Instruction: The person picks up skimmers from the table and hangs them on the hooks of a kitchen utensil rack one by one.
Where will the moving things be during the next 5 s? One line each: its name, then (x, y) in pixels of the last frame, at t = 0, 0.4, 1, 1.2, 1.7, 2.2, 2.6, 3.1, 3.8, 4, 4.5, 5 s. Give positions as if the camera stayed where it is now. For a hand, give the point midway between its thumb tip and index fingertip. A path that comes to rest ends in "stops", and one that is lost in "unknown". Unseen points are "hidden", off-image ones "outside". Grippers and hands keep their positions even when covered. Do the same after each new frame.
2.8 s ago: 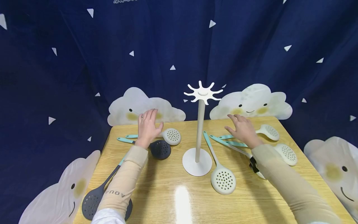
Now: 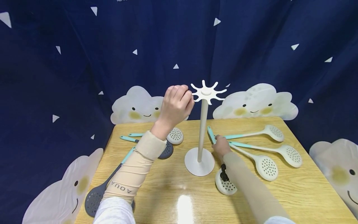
white skimmer with teal handle: (221, 161) (225, 155) (226, 138) (227, 133) (230, 126) (230, 127) (231, 127) (226, 128) (219, 128) (217, 128) stops
right hand: (216, 142) (219, 134) (223, 121) (227, 116) (231, 113) (230, 114) (230, 114) (226, 115) (220, 117) (218, 117) stops

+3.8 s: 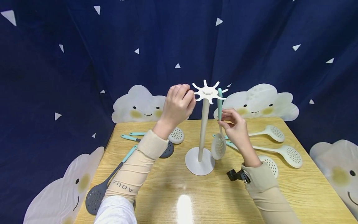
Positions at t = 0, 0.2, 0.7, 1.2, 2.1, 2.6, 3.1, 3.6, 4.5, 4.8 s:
right hand: (221, 116) (219, 117) (218, 117) (218, 117) (231, 119) (234, 132) (233, 141) stops

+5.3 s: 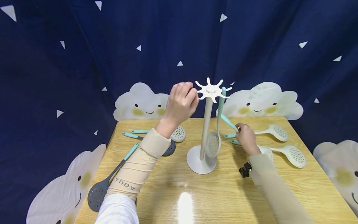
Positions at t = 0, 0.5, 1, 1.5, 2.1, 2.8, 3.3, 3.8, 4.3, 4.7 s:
white skimmer with teal handle: (250, 142) (247, 137) (247, 131) (242, 133) (238, 136) (232, 136) (226, 136) (221, 135) stops
right hand: (238, 130) (239, 121) (243, 117) (240, 121) (236, 124) (230, 125) (225, 125) (221, 125) stops

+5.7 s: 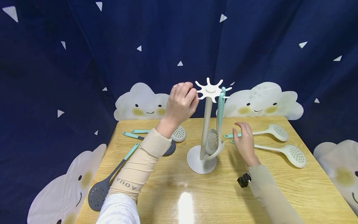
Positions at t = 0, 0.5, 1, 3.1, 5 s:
white skimmer with teal handle: (274, 149) (274, 149) (273, 149) (269, 144) (243, 134)
right hand: (236, 126) (248, 134) (252, 143) (250, 136) (244, 118)

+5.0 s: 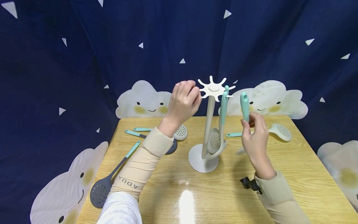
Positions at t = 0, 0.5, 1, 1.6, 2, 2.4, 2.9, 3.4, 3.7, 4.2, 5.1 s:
white skimmer with teal handle: (248, 135) (241, 138) (228, 139) (223, 138) (220, 137) (216, 136) (213, 136) (213, 136) (213, 136) (218, 132) (218, 132)
left hand: (198, 91) (198, 91) (198, 91) (198, 91) (198, 91) (198, 91) (198, 92) (198, 91) (198, 91) (198, 92) (198, 138)
right hand: (247, 117) (240, 122) (228, 125) (221, 126) (219, 126) (216, 125) (215, 124) (214, 125) (214, 125) (219, 124) (229, 149)

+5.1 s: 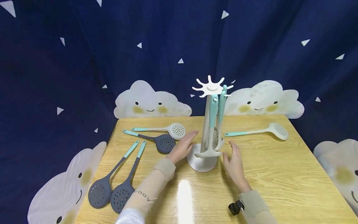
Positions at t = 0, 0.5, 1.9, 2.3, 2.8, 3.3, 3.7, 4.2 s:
left hand: (197, 137) (196, 148) (194, 152) (193, 155) (194, 159) (195, 160) (195, 160) (194, 149)
right hand: (227, 148) (210, 161) stops

